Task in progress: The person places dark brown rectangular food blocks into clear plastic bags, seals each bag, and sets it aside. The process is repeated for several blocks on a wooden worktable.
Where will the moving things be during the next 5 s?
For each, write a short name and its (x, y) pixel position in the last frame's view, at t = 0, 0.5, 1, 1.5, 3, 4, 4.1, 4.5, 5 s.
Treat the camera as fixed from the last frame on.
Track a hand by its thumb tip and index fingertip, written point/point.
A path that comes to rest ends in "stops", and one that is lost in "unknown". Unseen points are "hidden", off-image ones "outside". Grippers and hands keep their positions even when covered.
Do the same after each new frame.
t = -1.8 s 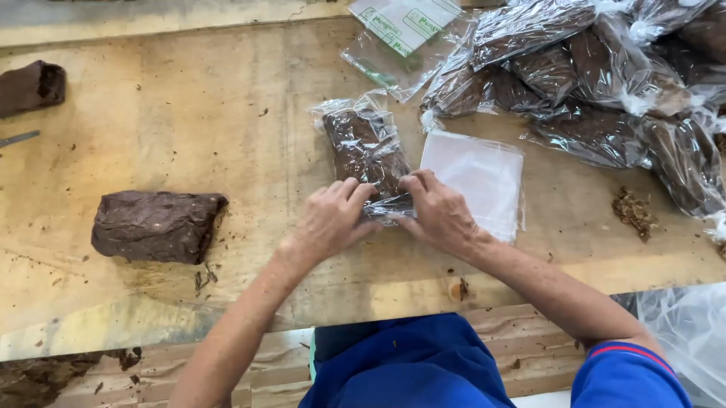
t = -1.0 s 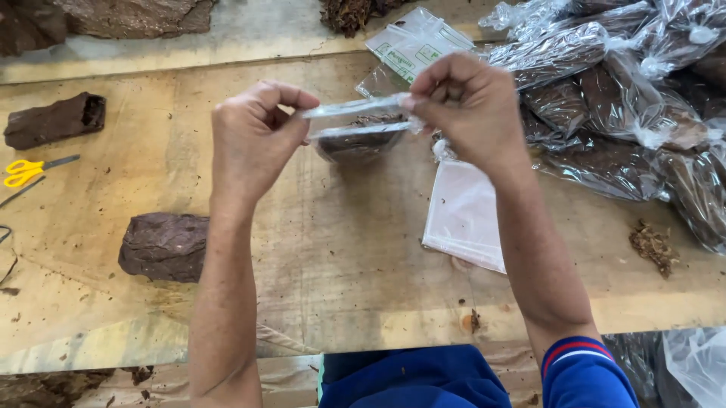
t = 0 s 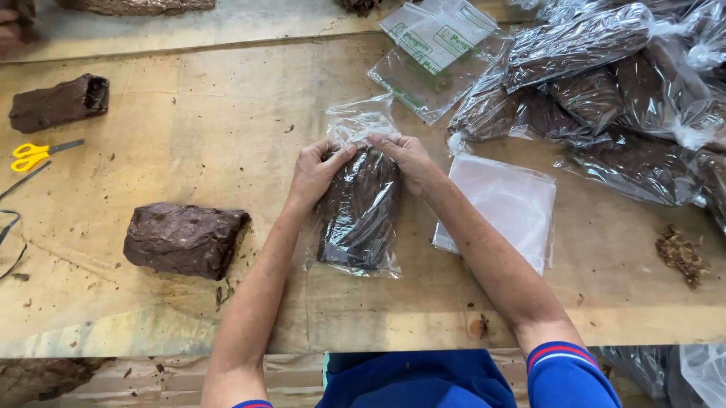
dark brown block in clear plastic bag: (360, 204) (369, 193) (334, 176) (309, 176) (337, 135) (327, 148) (316, 150) (281, 178) (304, 199)
left hand: (358, 149)/(351, 156) (370, 148)/(366, 138) (317, 133)/(313, 114) (315, 128)/(308, 103) (309, 55)/(282, 58) (327, 106)/(317, 114) (313, 97)/(299, 80) (274, 84)/(268, 74) (315, 96)/(297, 85)
right hand: (368, 134)/(365, 140) (370, 115)/(364, 117) (339, 109)/(330, 96) (305, 185)/(293, 158) (381, 47)/(287, 25) (328, 62)/(337, 62) (323, 61)/(333, 75) (281, 158)/(293, 131) (270, 193)/(266, 166)

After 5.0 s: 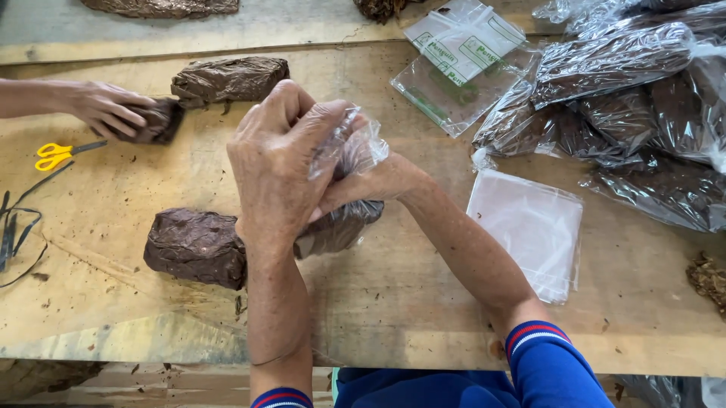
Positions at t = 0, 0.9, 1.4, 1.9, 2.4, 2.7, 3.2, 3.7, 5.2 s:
dark brown block in clear plastic bag: (340, 218) (398, 63) (395, 266) (406, 153) (345, 133) (346, 108) (340, 109) (337, 137) (340, 133)
left hand: (358, 114)/(342, 103) (364, 105)/(362, 100) (428, 152)/(427, 136) (376, 83)/(378, 78) (359, 81)/(349, 70) (373, 111)/(358, 88) (349, 114)/(343, 100) (330, 98)/(335, 93) (321, 82)/(316, 85)
right hand: (305, 210)/(302, 182) (422, 72)/(410, 48) (451, 208)/(434, 203) (385, 105)/(387, 91) (359, 81)/(353, 69) (357, 75)/(350, 62) (349, 83)/(345, 77) (341, 90)/(343, 86) (329, 97)/(325, 74)

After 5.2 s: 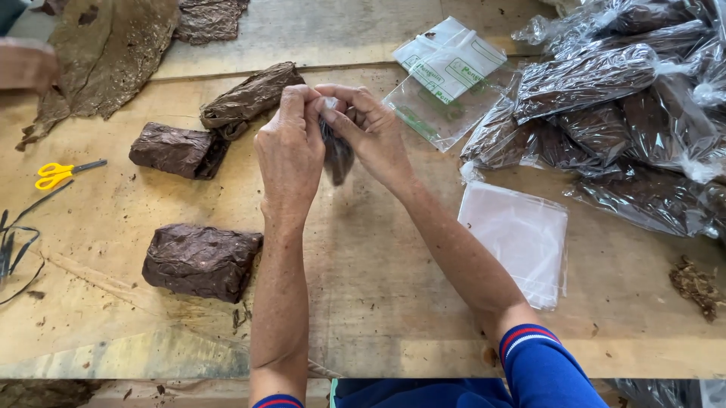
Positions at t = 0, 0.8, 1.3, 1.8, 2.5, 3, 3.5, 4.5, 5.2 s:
dark brown block in clear plastic bag: (336, 147) (318, 175) (511, 17) (650, 11) stops
empty clear plastic bag: (515, 241) (515, 241) (515, 241) (515, 241) (515, 241) (515, 241) (511, 242) (508, 230) (454, 170)
left hand: (317, 99)/(312, 102) (250, 86)/(253, 90) (263, 106)/(246, 95) (304, 120)/(296, 122) (324, 145)/(313, 147) (322, 139)/(310, 150) (340, 222)/(339, 214) (490, 182)/(481, 185) (420, 120)/(412, 131)
right hand: (325, 113)/(320, 92) (326, 199)/(303, 143) (571, 17)/(571, 13) (527, 31)/(519, 26) (554, 63)/(550, 63) (553, 266)/(526, 217) (545, 259)/(538, 243) (534, 218)/(528, 204) (526, 219)/(525, 212)

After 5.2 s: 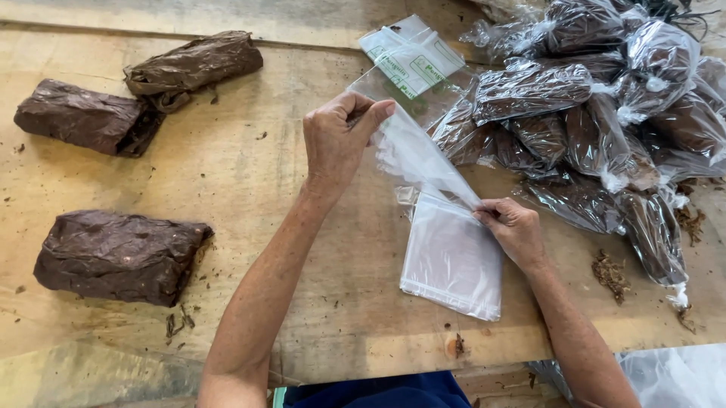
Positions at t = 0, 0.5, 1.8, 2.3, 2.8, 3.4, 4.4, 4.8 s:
empty clear plastic bag: (417, 161) (396, 154) (357, 129) (338, 145) (320, 161) (273, 150) (313, 131) (296, 143)
empty clear plastic bag: hidden (450, 236) (463, 196) (469, 197) (470, 185) (478, 199) stops
left hand: (394, 103)/(383, 115) (352, 75)/(351, 82) (287, 50)/(284, 78) unknown
right hand: (476, 214)/(476, 207) (474, 212)/(477, 201) (500, 203)/(500, 195) (463, 235)/(464, 183) (436, 213)/(440, 177) (341, 190)/(342, 190) (374, 150)/(374, 144) (370, 146)/(368, 155)

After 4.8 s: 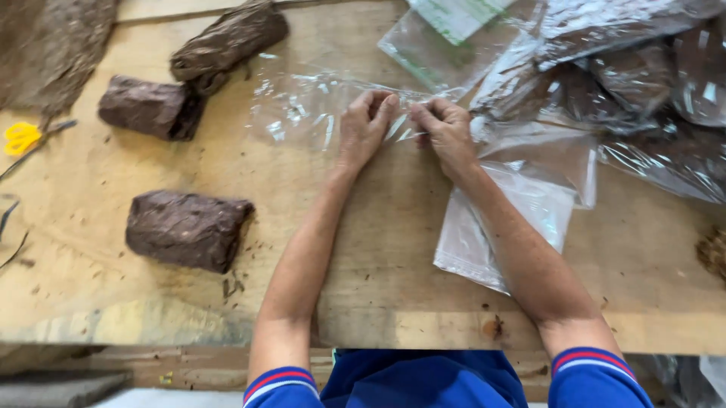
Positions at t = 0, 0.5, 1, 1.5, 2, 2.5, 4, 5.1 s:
empty clear plastic bag: (329, 110) (319, 109) (331, 109) (335, 112) (332, 118) (331, 117) (346, 113) (346, 104)
left hand: (391, 94)/(391, 96) (403, 103)/(399, 95) (402, 102)/(400, 99) (398, 97)/(388, 72) (399, 106)/(399, 95) (403, 107)/(391, 113) (423, 109)/(410, 100) (409, 101)/(407, 91)
right hand: (414, 103)/(414, 113) (406, 122)/(415, 109) (420, 97)/(418, 101) (411, 104)/(415, 116) (407, 113)/(413, 133) (408, 113)/(409, 117) (415, 100)/(420, 101) (413, 102)/(412, 97)

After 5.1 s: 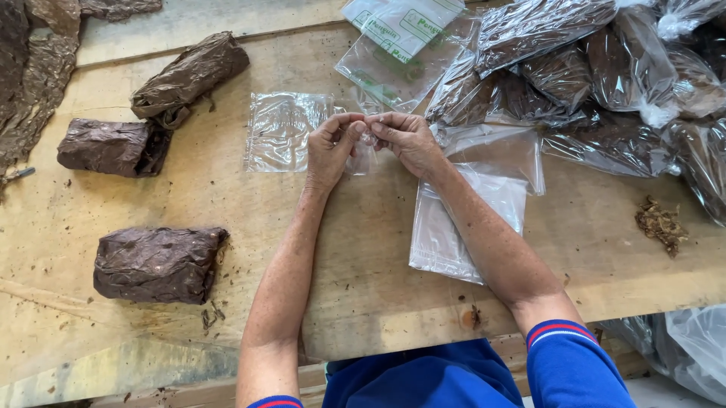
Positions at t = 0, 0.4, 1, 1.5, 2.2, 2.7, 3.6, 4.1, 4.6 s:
left hand: (366, 124)/(363, 116) (365, 121)/(357, 119) (359, 118)/(368, 126) (359, 117)/(367, 120) (370, 133)/(369, 132) (372, 128)/(366, 119) (343, 120)/(345, 119) (375, 115)/(363, 111) (362, 131)/(353, 126)
right hand: (370, 125)/(369, 121) (372, 122)/(369, 118) (369, 124)/(377, 129) (369, 126)/(373, 125) (376, 127)/(380, 126) (375, 122)/(372, 122) (400, 112)/(406, 116) (384, 113)/(385, 133) (378, 120)/(400, 155)

